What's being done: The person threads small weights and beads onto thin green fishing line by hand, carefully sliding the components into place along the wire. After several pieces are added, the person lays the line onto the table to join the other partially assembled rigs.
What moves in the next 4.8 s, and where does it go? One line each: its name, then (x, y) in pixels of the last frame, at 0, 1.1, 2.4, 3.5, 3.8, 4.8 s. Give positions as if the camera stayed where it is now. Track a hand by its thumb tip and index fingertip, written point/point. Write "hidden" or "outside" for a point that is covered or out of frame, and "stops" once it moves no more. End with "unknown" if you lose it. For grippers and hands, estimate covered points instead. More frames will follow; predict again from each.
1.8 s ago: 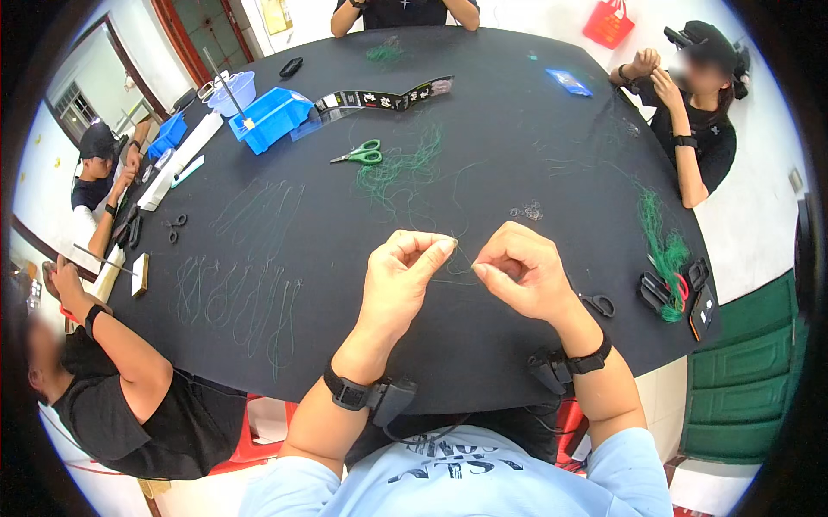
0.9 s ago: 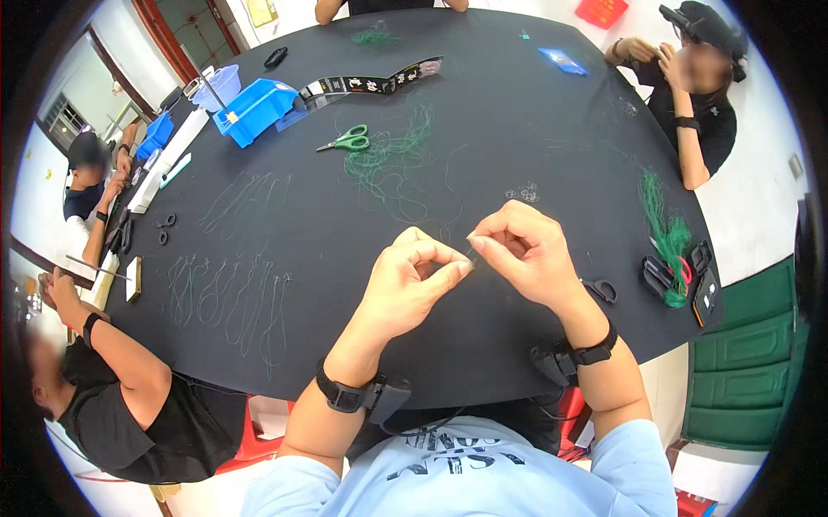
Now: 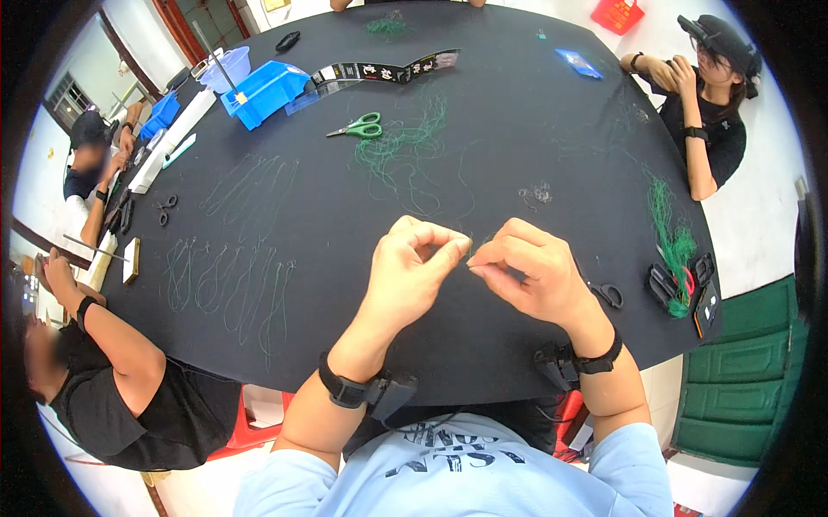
green fishing line with small hook: (470, 253) (486, 260) (478, 248) (458, 234) (460, 239) (473, 233)
left hand: (462, 242)/(460, 239) (475, 262)/(476, 251) (464, 249)/(462, 247) (429, 213)/(430, 218) (435, 212)/(441, 217) (460, 226)/(459, 225)
right hand: (481, 270)/(481, 262) (493, 251)/(498, 243) (493, 238)/(497, 236) (521, 212)/(514, 217) (496, 212)/(485, 221) (486, 227)/(487, 229)

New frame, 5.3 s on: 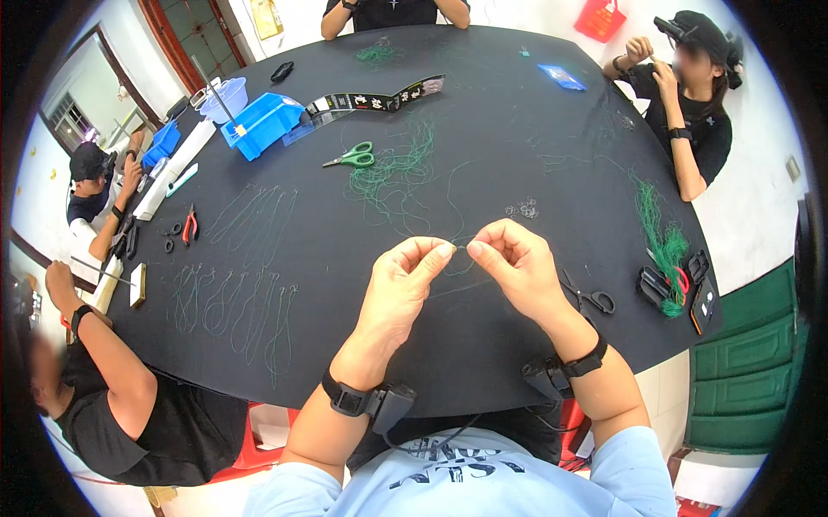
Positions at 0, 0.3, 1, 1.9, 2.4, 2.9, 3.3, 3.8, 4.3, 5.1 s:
left hand: (448, 247)/(451, 249) (450, 251)/(452, 252) (450, 255)/(449, 252) (456, 253)/(457, 250) (453, 257)/(454, 255) (449, 252)/(452, 250) (453, 256)/(452, 256) (450, 259)/(458, 262) (451, 259)/(453, 268) (458, 262)/(459, 260)
right hand: (473, 248)/(476, 246) (492, 230)/(481, 248) (492, 235)/(490, 238) (493, 240)/(485, 252) (492, 242)/(494, 257) (468, 258)/(460, 253) (465, 262)/(466, 250) (472, 263)/(477, 253) stops

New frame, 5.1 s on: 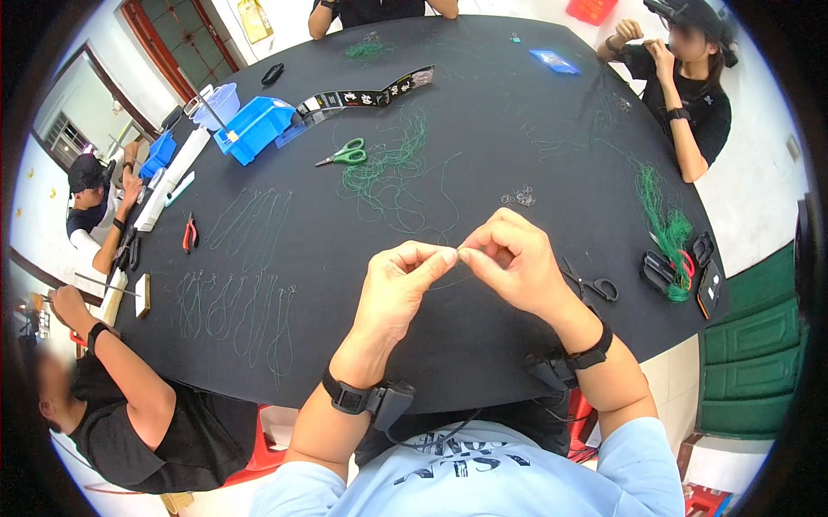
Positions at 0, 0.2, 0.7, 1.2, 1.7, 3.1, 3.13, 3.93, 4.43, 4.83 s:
green fishing line with small hook: (458, 257) (454, 254) (454, 254) (460, 259) (458, 258) (471, 252) (471, 252) (470, 270) (440, 259) (442, 261)
left hand: (452, 254)/(453, 253) (444, 249)/(446, 250) (446, 250)/(446, 249) (454, 260)/(453, 258) (449, 257)/(449, 256) (451, 262)/(448, 263) (452, 263)/(448, 263) (465, 273)/(461, 273) (430, 244)/(429, 244) (440, 256)/(435, 254)
right hand: (468, 258)/(471, 248) (459, 262)/(460, 247) (462, 258)/(469, 251) (469, 256)/(472, 250) (467, 251)/(463, 252) (504, 219)/(498, 223) (502, 220)/(496, 222) (473, 265)/(475, 255) (451, 274)/(452, 271) (463, 272)/(458, 263)

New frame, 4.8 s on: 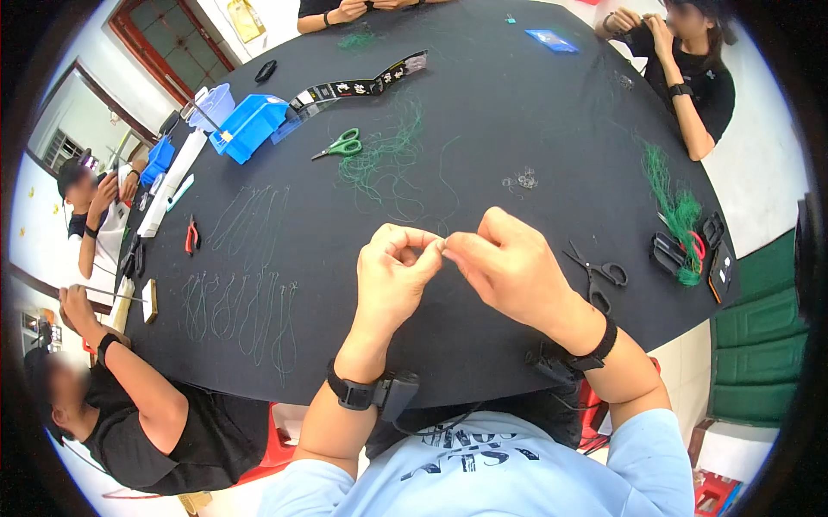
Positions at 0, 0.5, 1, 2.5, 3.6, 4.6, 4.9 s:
green fishing line with small hook: (442, 249) (457, 248) (442, 250) (464, 247) (454, 243) (474, 255) (477, 254)
left hand: (441, 245)/(435, 243) (449, 249)/(446, 248) (438, 237)/(433, 235) (456, 253)/(452, 244) (445, 240)/(444, 240) (459, 262)/(455, 261) (461, 262)/(457, 260)
right hand: (464, 260)/(458, 252) (460, 243)/(463, 236) (459, 269)/(456, 256) (474, 239)/(478, 230) (464, 237)/(466, 237) (490, 245)/(495, 245) (494, 248)/(502, 249)

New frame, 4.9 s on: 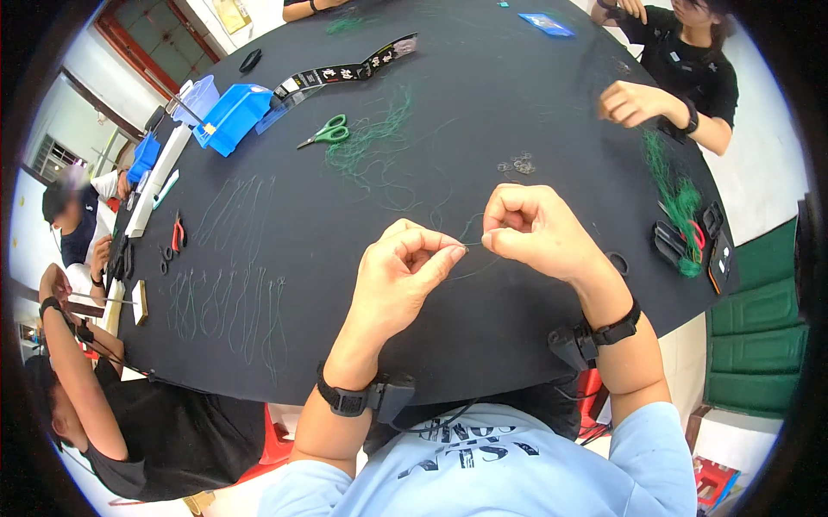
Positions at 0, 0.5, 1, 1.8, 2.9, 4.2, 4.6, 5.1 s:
green fishing line with small hook: (472, 246) (472, 256) (462, 250) (454, 249) (459, 241) (465, 242) (435, 234) (469, 244)
left hand: (455, 254)/(451, 251) (455, 258)/(454, 254) (446, 253)/(442, 250) (445, 252)/(441, 249) (451, 248)/(452, 246) (458, 252)/(456, 251) (423, 225)/(422, 222) (462, 252)/(458, 244)
right hand: (490, 239)/(498, 240) (491, 252)/(495, 250) (474, 252)/(473, 244) (464, 251)/(469, 241) (475, 211)/(474, 220) (469, 224)/(471, 216) (446, 253)/(450, 248) (473, 221)/(474, 214)

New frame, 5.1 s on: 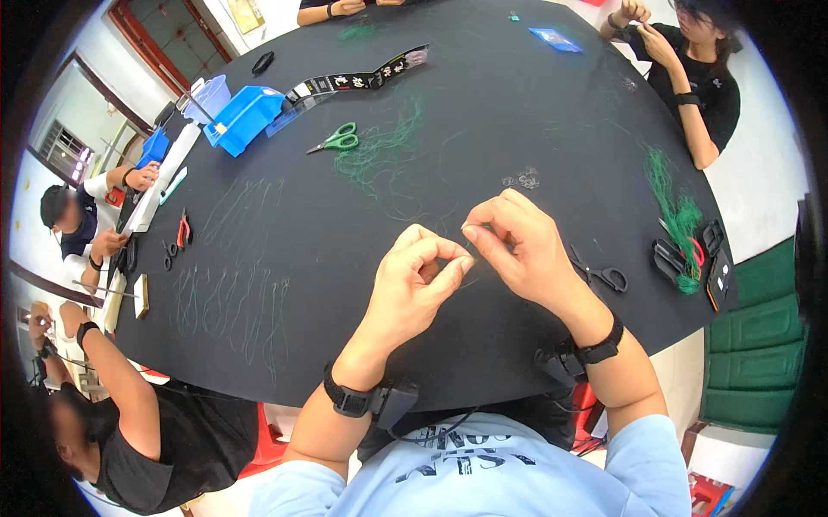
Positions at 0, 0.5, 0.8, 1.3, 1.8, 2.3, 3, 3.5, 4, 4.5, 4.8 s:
green fishing line with small hook: (472, 256) (438, 247) (476, 260) (449, 251) (445, 241) (437, 239) (433, 244) (436, 242) (443, 232) (460, 236) (467, 225)
left hand: (465, 264)/(461, 256) (430, 237)/(428, 236) (468, 267)/(465, 261) (448, 245)/(446, 243) (441, 239)/(435, 237) (432, 237)/(428, 238) (428, 241)/(428, 242) (426, 237)/(424, 242) (432, 233)/(432, 233) (448, 239)/(449, 241) (443, 238)/(446, 238)
right hand: (477, 234)/(478, 227) (449, 280)/(445, 268) (475, 238)/(475, 227) (461, 266)/(459, 257) (454, 274)/(452, 267) (447, 272)/(447, 268) (442, 268)/(442, 260) (443, 249)/(446, 254) (456, 237)/(446, 223) (470, 233)/(475, 228) (511, 194)/(513, 192)

